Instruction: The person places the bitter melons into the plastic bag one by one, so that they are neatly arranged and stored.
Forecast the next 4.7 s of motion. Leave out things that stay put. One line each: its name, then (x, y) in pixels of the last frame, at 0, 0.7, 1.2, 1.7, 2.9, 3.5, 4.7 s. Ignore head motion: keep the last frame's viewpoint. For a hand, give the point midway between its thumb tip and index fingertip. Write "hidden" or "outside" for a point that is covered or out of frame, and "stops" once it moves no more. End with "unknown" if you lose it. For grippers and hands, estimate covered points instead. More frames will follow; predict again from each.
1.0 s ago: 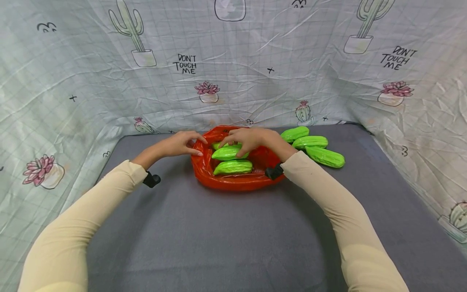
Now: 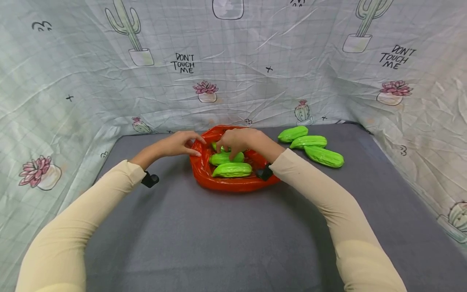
green bitter melon: (325, 157) (325, 157) (325, 157) (325, 157) (323, 161) (317, 165) (298, 145)
right hand: (222, 157) (259, 139) (291, 144) (319, 149) (320, 158) (312, 162) (298, 144)

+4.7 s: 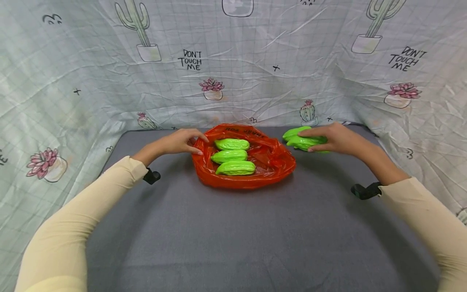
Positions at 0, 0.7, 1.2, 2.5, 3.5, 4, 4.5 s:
green bitter melon: (307, 144) (296, 136) (285, 133) (255, 132) (243, 139) (244, 143) (242, 143)
right hand: (303, 144) (291, 139) (280, 139) (248, 137) (235, 144) (231, 147) (229, 146)

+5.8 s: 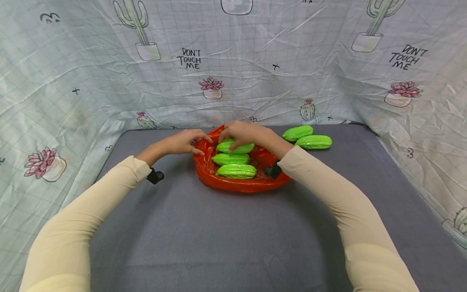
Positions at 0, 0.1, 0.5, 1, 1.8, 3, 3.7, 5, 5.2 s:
green bitter melon: (236, 147) (236, 147) (236, 148) (240, 155) stops
green bitter melon: (314, 142) (314, 142) (314, 142) (314, 142) (314, 142) (314, 142) (316, 144) (306, 131) (302, 131)
right hand: (222, 149) (222, 148) (223, 149) (227, 156) (244, 136) (307, 144) (311, 146) (302, 133) (299, 134)

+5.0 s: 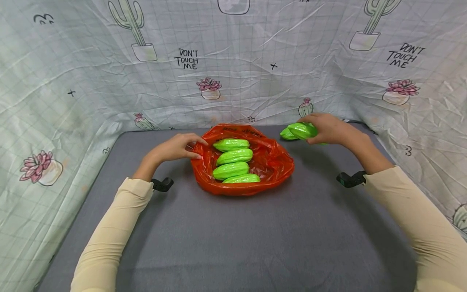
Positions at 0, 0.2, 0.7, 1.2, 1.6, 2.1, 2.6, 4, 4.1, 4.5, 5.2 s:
green bitter melon: (305, 131) (301, 132) (296, 131) (291, 130) (286, 132) (269, 131) (257, 135) (241, 145) (241, 145) (239, 148) (242, 153)
right hand: (301, 133) (298, 133) (294, 133) (288, 132) (280, 130) (261, 129) (248, 134) (233, 146) (232, 147) (230, 150) (233, 153)

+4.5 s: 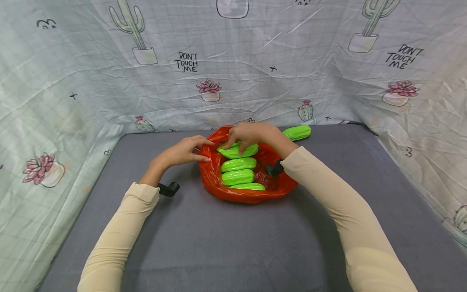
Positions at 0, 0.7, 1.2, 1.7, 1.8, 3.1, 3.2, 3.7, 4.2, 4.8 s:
right hand: (229, 152) (233, 154) (256, 132) (284, 130) (287, 133) (291, 130) (291, 131) stops

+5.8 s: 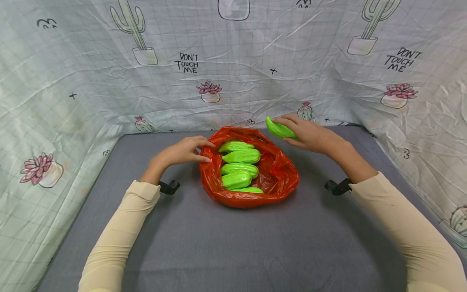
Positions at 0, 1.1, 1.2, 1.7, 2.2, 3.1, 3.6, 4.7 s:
green bitter melon: (282, 130) (277, 131) (277, 131) (273, 133) (266, 129) (260, 130) (254, 135) (239, 140)
right hand: (277, 131) (274, 136) (274, 135) (269, 134) (260, 132) (256, 132) (250, 137) (236, 143)

